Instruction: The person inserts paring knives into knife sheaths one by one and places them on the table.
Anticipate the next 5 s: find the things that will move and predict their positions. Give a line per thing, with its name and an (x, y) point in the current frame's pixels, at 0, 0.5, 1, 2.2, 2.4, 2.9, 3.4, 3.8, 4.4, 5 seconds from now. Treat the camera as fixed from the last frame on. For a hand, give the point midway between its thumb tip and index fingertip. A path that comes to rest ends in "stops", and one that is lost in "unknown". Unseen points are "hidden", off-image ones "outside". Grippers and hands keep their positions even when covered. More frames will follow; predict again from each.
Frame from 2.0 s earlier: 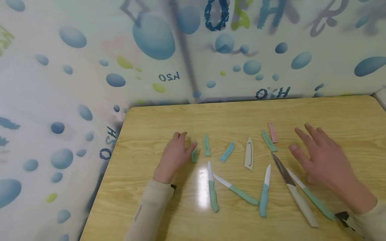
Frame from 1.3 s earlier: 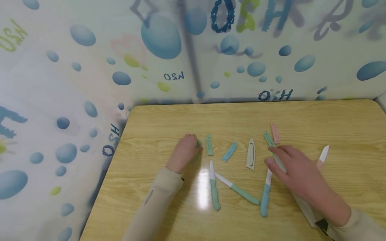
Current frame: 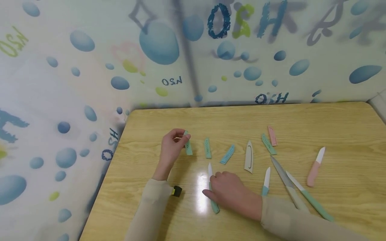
mint green knife sheath: (188, 143) (187, 144) (190, 141) (213, 148) (214, 148) (216, 148) (218, 149) (222, 150) (224, 151) (225, 151)
mint green paring knife: (212, 188) (212, 183) (234, 170) (247, 169) (247, 169) (246, 169) (245, 169) stops
blue paring knife: (265, 189) (264, 190) (274, 209) stops
left hand: (185, 134) (184, 134) (184, 131) (208, 140) (209, 140) (211, 141) (213, 142) (217, 143) (220, 143) (222, 144)
right hand: (209, 191) (214, 189) (232, 175) (244, 173) (244, 173) (242, 172) (240, 173) (240, 174) (240, 173) (238, 171)

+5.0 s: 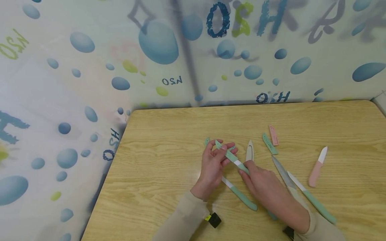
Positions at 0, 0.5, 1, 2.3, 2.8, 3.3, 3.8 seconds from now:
mint green knife sheath: (226, 151) (228, 152) (228, 151) (191, 144) (188, 149) (185, 150) hidden
mint green paring knife: (243, 168) (243, 166) (242, 163) (190, 161) (184, 165) (182, 165) (181, 167)
left hand: (222, 144) (225, 144) (225, 144) (189, 138) (187, 142) (183, 143) (202, 138)
right hand: (238, 171) (237, 169) (236, 167) (245, 167) stops

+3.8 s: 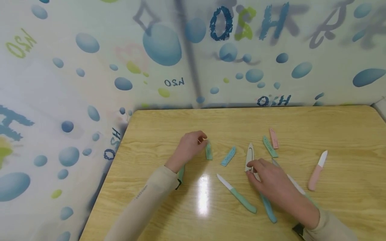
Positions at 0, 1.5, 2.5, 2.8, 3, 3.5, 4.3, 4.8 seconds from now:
mint green knife sheath: (209, 151) (212, 141) (211, 141) (211, 141) (212, 142) (217, 145) stops
mint green paring knife: (236, 193) (234, 191) (239, 182) (244, 177) (246, 174) (249, 171) stops
left hand: (203, 140) (210, 135) (210, 135) (210, 135) (210, 136) (214, 138) stops
right hand: (244, 170) (232, 194) (234, 184) (238, 179) (239, 177) (242, 173) stops

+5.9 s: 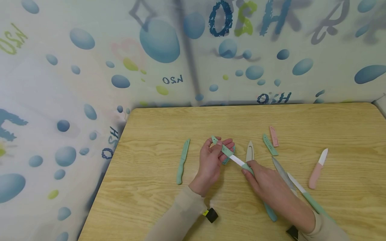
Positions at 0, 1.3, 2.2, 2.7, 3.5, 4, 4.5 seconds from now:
mint green knife sheath: (222, 147) (227, 149) (227, 149) (229, 149) (231, 151) (229, 150) (217, 147)
mint green paring knife: (247, 168) (245, 166) (244, 167) (244, 167) (244, 167) (243, 166) (224, 166)
left hand: (218, 140) (223, 142) (224, 143) (226, 144) (228, 145) (226, 144) (212, 141)

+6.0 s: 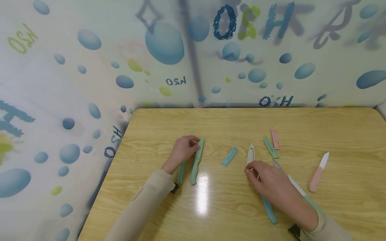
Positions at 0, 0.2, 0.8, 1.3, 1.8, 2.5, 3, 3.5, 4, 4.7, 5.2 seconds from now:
blue knife sheath: (229, 157) (229, 157) (229, 157) (229, 157) (236, 153) (223, 150) (219, 142) (218, 143) (218, 144) (220, 147) (220, 148)
blue paring knife: (267, 204) (267, 204) (267, 204) (267, 204) (267, 204) (267, 204) (265, 196) (264, 196) (265, 188) (262, 173) (257, 171)
left hand: (197, 144) (197, 144) (201, 144) (227, 153) (228, 157) (218, 144) (214, 137) (214, 139) (215, 140) (217, 140) (218, 142)
right hand: (243, 170) (242, 170) (249, 167) (259, 164) (261, 165) (256, 172) (260, 192) (260, 194) (263, 190) (256, 172) (253, 171)

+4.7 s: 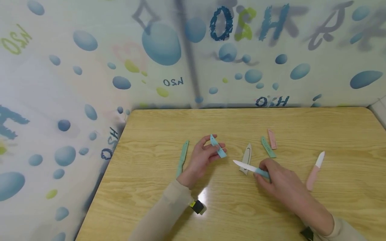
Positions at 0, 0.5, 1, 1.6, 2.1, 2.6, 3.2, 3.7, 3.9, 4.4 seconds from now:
blue knife sheath: (218, 147) (219, 148) (220, 149) (221, 149) (223, 149) (225, 149) (227, 151) (227, 151) (228, 151) (225, 150)
blue paring knife: (259, 171) (257, 169) (254, 170) (253, 170) (253, 170) (251, 170) (250, 169) (249, 169) stops
left hand: (215, 141) (216, 142) (217, 143) (218, 144) (219, 144) (222, 145) (223, 146) (224, 147) (225, 147) (222, 144)
right hand: (254, 172) (250, 171) (248, 172) (247, 172) (246, 171) (245, 171) stops

